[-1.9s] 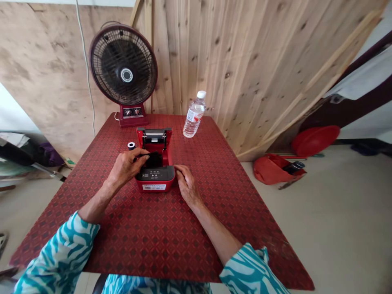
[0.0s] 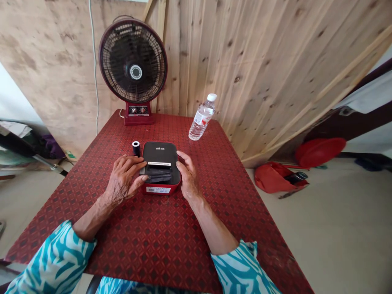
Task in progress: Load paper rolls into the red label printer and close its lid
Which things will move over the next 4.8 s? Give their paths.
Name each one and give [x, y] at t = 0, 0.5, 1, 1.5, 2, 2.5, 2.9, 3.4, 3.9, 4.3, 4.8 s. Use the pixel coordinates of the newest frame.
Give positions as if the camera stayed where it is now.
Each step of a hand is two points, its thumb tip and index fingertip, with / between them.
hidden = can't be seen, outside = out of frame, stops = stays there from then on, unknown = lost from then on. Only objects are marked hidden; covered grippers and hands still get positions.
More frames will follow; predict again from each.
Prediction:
black paper roll with white core: [159, 164] [159, 164] [159, 164] [159, 164] [159, 164] [159, 164] [159, 164] [157, 159] [152, 146] [124, 150] hidden
left hand: [146, 175]/[148, 165] [138, 170]/[141, 159] [153, 181]/[150, 165] [141, 168]/[139, 155] [143, 168]/[143, 156] [144, 169]/[144, 157] [143, 168]/[143, 156] [162, 162]/[166, 162] [149, 151]/[151, 132] [125, 150]/[121, 142] [136, 148]/[137, 143]

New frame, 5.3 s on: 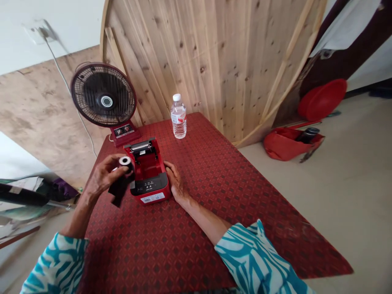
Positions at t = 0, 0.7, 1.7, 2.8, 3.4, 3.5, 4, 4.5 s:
black paper roll with white core: [127, 167] [147, 171] [149, 174] stops
left hand: [127, 168]/[126, 159] [151, 169]/[154, 166] [148, 197]/[153, 193] [141, 194]/[137, 181] [135, 186]/[135, 175] stops

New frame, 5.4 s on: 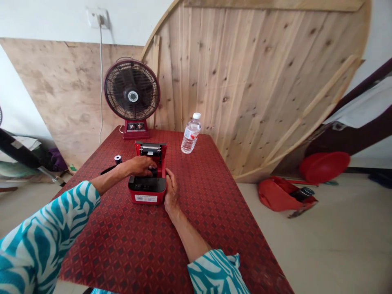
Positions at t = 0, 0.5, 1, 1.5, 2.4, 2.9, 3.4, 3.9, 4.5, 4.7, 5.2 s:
black paper roll with white core: [149, 172] [124, 149] [131, 160] stops
black paper roll with white core: [118, 161] [118, 161] [119, 162] [119, 163] [149, 171] stops
left hand: [150, 174]/[156, 174] [124, 152]/[126, 142] [135, 159]/[132, 156] [119, 166]/[121, 160] [150, 173]/[154, 169] [149, 177]/[153, 171] [146, 185]/[150, 187] [142, 194]/[149, 191] [139, 191]/[142, 181] [137, 186]/[138, 173] [130, 175]/[133, 167]
right hand: [168, 176]/[165, 169] [168, 176]/[166, 170] [168, 176]/[166, 171] [168, 176]/[166, 170] [168, 175]/[164, 169] [168, 175]/[164, 169] [168, 175]/[165, 169] [170, 156]/[168, 152] [165, 170]/[164, 167] [165, 170]/[165, 163] [170, 174]/[168, 167]

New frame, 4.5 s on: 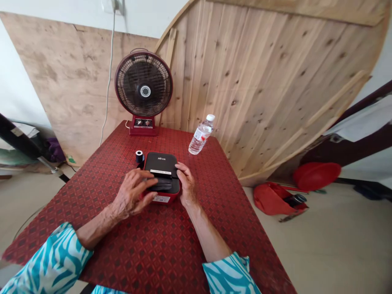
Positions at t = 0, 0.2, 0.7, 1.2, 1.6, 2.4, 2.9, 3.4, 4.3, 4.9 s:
black paper roll with white core: [160, 172] [160, 172] [160, 172] [160, 172] [160, 172] [160, 167] [157, 169] [158, 168] [133, 166] [133, 164]
left hand: [153, 192]/[157, 181] [150, 186]/[150, 172] [142, 174]/[144, 165] [145, 177]/[147, 165] [145, 178]/[146, 166] [161, 162]/[166, 164] [161, 171]/[164, 168] [160, 172]/[163, 168] [138, 162]/[133, 159] [143, 157]/[142, 154]

